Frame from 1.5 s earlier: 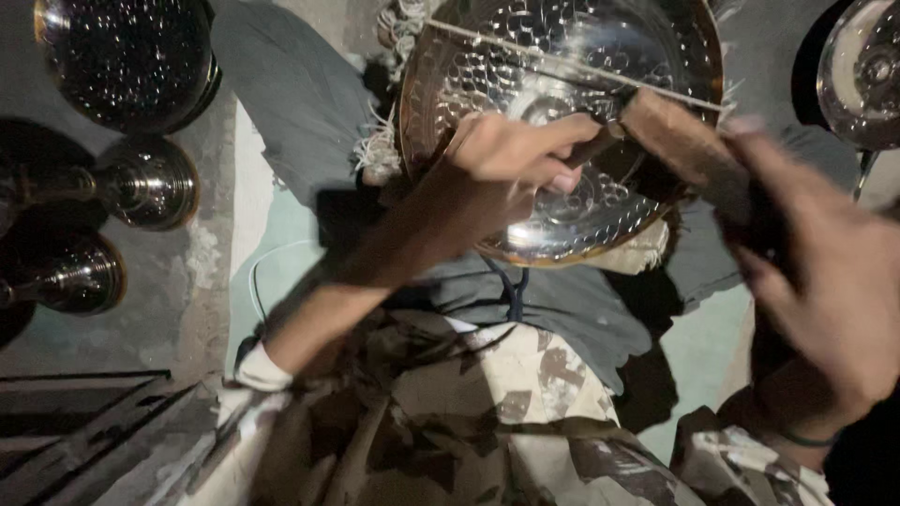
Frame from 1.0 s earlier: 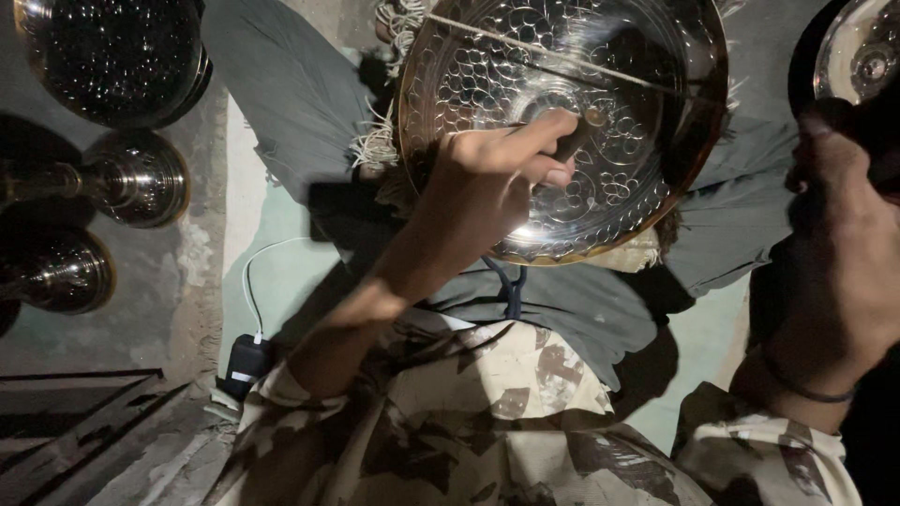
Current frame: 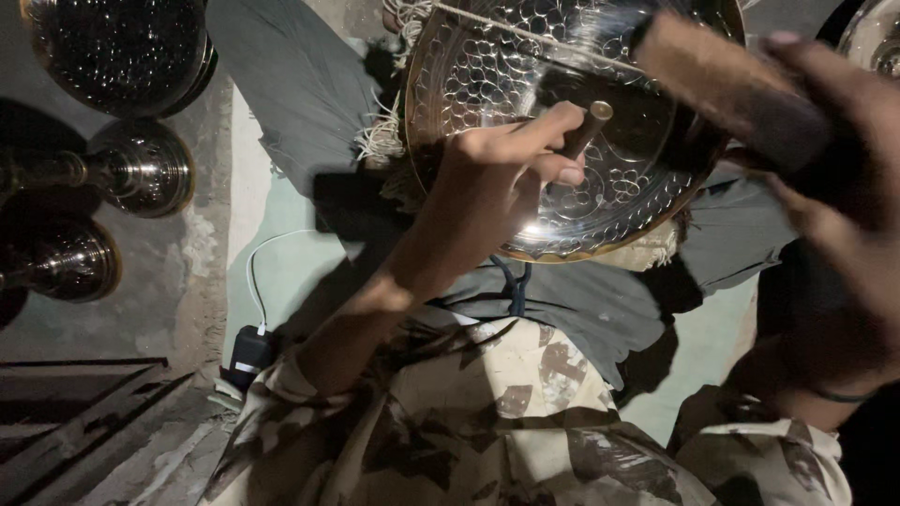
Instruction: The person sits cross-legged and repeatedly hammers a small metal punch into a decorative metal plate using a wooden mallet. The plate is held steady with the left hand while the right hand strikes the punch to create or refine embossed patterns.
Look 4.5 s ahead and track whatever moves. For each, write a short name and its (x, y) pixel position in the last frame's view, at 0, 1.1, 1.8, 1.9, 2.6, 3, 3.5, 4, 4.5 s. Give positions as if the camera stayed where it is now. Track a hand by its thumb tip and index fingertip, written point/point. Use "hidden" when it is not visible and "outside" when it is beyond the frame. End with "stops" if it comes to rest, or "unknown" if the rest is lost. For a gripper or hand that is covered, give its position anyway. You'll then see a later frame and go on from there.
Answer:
small metal punch: (585, 129) (626, 176) (610, 149) (605, 149) (581, 138) (582, 138) (623, 176) (596, 146) (594, 153)
wooden block mallet: (745, 101) (813, 270) (797, 205) (781, 142) (876, 100) (867, 100) (805, 204) (844, 169) (678, 128)
left hand: (549, 152)/(577, 116) (632, 177)/(671, 174) (580, 161)/(619, 129) (580, 172)/(593, 156) (556, 160)/(582, 139) (556, 165)/(577, 138) (586, 174)/(635, 164) (585, 169)/(606, 138) (576, 172)/(594, 155)
right hand: (728, 176)/(790, 64) (712, 298)/(818, 270) (758, 251)/(812, 181) (753, 252)/(793, 150) (764, 200)/(843, 61) (731, 214)/(868, 63) (727, 247)/(814, 141) (735, 243)/(809, 208) (749, 249)/(750, 119)

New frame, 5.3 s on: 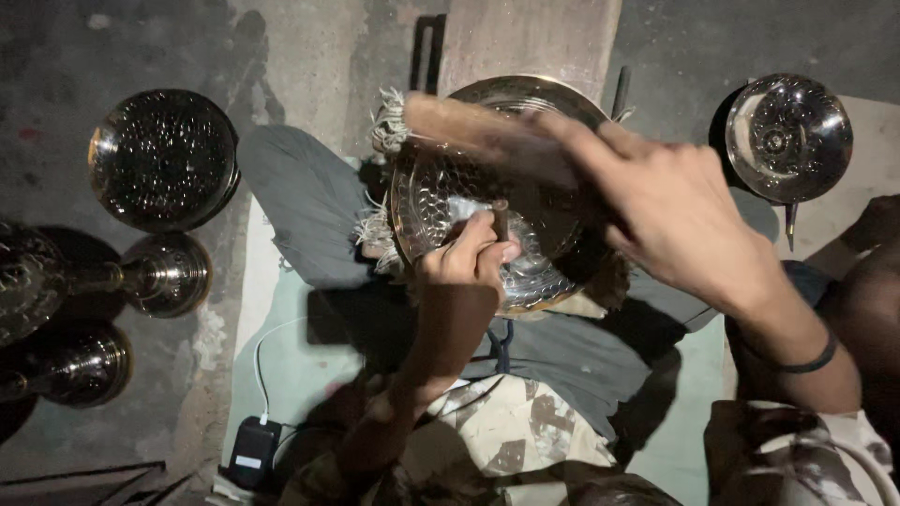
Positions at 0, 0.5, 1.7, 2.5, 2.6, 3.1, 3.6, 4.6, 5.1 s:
small metal punch: (501, 224) (508, 226) (570, 253) (476, 239) (470, 245) (383, 186) (379, 133) (479, 202) (469, 177)
wooden block mallet: (506, 145) (552, 137) (750, 247) (702, 253) (670, 239) (642, 220) (715, 166) (688, 219) (749, 229)
large embossed metal plate: (506, 194) (506, 194) (506, 194) (506, 194) (512, 186) (522, 185) stops
left hand: (503, 236)/(503, 236) (515, 241)/(512, 239) (547, 265)/(596, 243) (490, 242)/(498, 242) (476, 235)/(482, 230) (404, 179)/(421, 177) (380, 156)/(395, 121) (481, 228)/(493, 190) (491, 184)/(503, 169)
right hand: (625, 202)/(567, 115) (630, 209)/(595, 109) (663, 305)/(738, 262) (616, 299)/(662, 282) (590, 280)/(660, 262) (588, 275)/(668, 231) (632, 233)/(684, 218) (640, 256)/(664, 247) (672, 268)/(707, 254)

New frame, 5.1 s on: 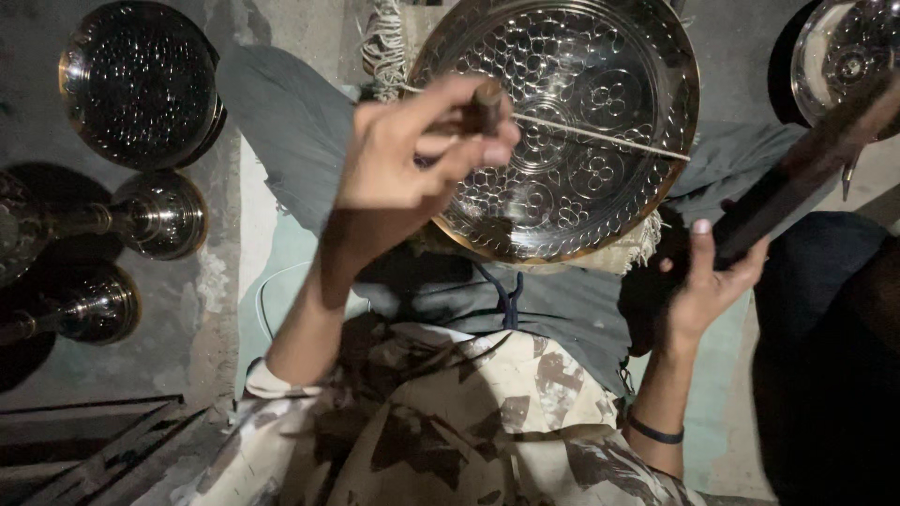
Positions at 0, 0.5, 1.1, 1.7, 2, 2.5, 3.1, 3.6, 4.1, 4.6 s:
small metal punch: (480, 111) outside outside (543, 163) (557, 174) (585, 187) (550, 173) (495, 162) (520, 170) (517, 160)
wooden block mallet: (802, 176) (828, 184) (782, 74) (795, 168) (787, 163) (790, 212) (637, 167) (600, 66) (631, 82) (761, 99)
left hand: (506, 120)/(522, 101) outside outside (544, 202)/(552, 167) (553, 205)/(564, 164) (556, 215)/(591, 167) (542, 194)/(551, 170) (500, 179)/(505, 173) (522, 183)/(529, 146) (520, 183)/(524, 161)
right hand: (704, 219)/(747, 204) (762, 194)/(826, 173) (755, 174)/(842, 97) (695, 246)/(760, 225) (686, 239)/(733, 233) (682, 264)/(746, 186) (676, 241)/(692, 137) (683, 178)/(588, 77) (668, 178)/(652, 38) (677, 193)/(681, 83)

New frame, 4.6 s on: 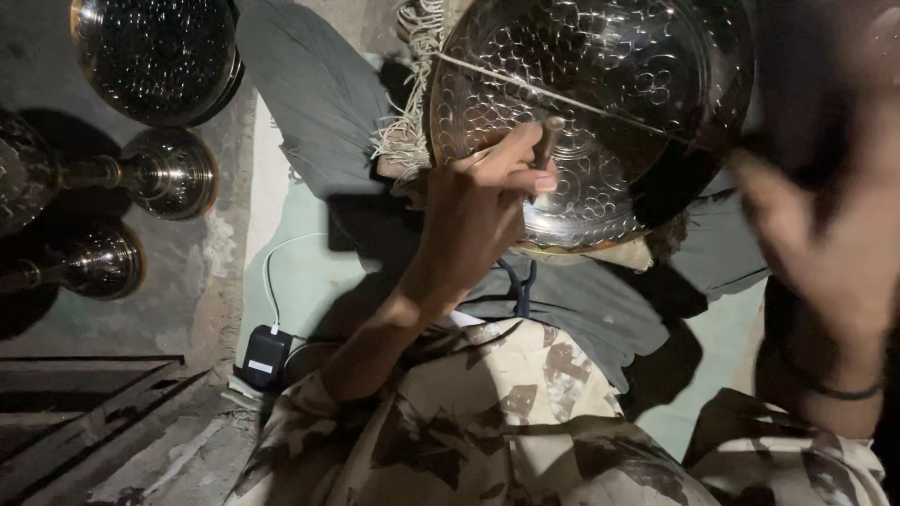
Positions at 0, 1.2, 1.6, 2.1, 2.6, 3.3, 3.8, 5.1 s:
small metal punch: (546, 145) (617, 213) (602, 217) (571, 151) (552, 152) (532, 151) (559, 164) (534, 157)
wooden block mallet: (816, 98) (694, 226) (653, 259) (831, 170) (600, 117) (632, 66) (610, 134) (563, 78)
left hand: (546, 169)/(553, 146) (589, 244)/(628, 212) (570, 228)/(573, 220) (555, 174)/(570, 139) (543, 172)/(556, 133) (540, 173)/(539, 171) (567, 172)/(561, 178) (549, 178)/(537, 160)
right hand: (710, 192)/(732, 75) (667, 292)/(747, 240) (631, 308)/(698, 270) (712, 213)/(832, 171) (685, 188)/(663, 69) (735, 183)/(667, 61) (708, 224)/(681, 107) (709, 173)/(622, 55)

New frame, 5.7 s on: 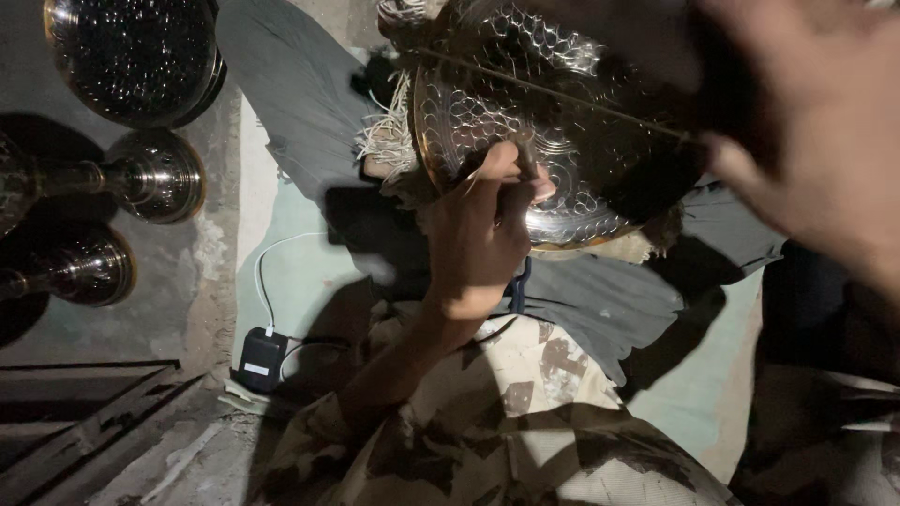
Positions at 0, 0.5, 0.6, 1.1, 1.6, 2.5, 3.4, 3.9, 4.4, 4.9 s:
small metal punch: (526, 159) (574, 157) (592, 157) (551, 150) (554, 158) (641, 207) (623, 258) (640, 240) (638, 238) (592, 149)
wooden block mallet: (647, 49) (622, 124) (675, 128) (802, 114) (621, 116) (709, 185) (739, 295) (782, 245) (829, 303) (840, 234)
left hand: (533, 175)/(526, 150) (571, 150)/(583, 147) (575, 181)/(593, 150) (558, 176)/(557, 153) (557, 171)/(554, 160) (606, 199)/(676, 174) (598, 252)/(604, 250) (589, 211)/(668, 232) (590, 206)/(657, 220) (583, 165)/(603, 141)
right hand: (722, 135)/(663, 1) (755, 229)/(688, 91) (734, 232)/(730, 78) (737, 210)/(846, 90) (779, 184)/(697, 86) (716, 261)/(777, 190) (671, 301)/(775, 298) (678, 279)/(783, 275) (676, 293)/(776, 259) (744, 268)/(894, 264)

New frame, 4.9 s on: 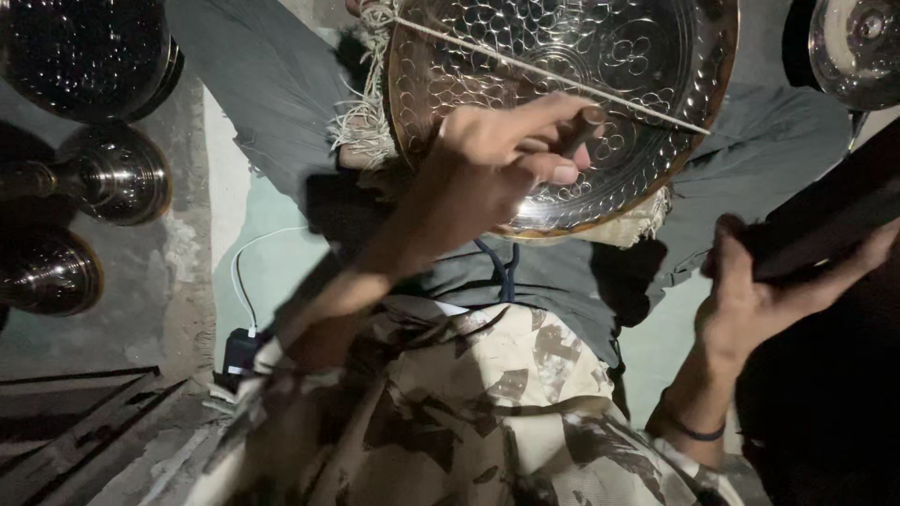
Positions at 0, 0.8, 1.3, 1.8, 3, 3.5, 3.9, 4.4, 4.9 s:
small metal punch: (578, 131) (552, 121) (607, 118) (640, 144) (628, 202) (625, 195) (652, 188) (650, 201) (637, 174)
wooden block mallet: (823, 208) (630, 49) (834, 89) (831, 206) (741, 206) (694, 207) (808, 234) (786, 261) (704, 162)
left hand: (569, 148)/(589, 122) (553, 135)/(562, 131) (587, 148)/(608, 111) (605, 167)/(647, 119) (585, 175)/(650, 177) (596, 181)/(647, 163) (617, 183)/(661, 155) (602, 175)/(662, 165) (602, 179)/(646, 150)
right hand: (729, 245)/(876, 236) (720, 118)/(756, 3) (751, 143)/(792, 43) (735, 213)/(847, 145) (697, 249)/(820, 221) (665, 272)/(733, 210) (694, 265)/(821, 273) (688, 267)/(757, 233) (712, 241)/(764, 165)

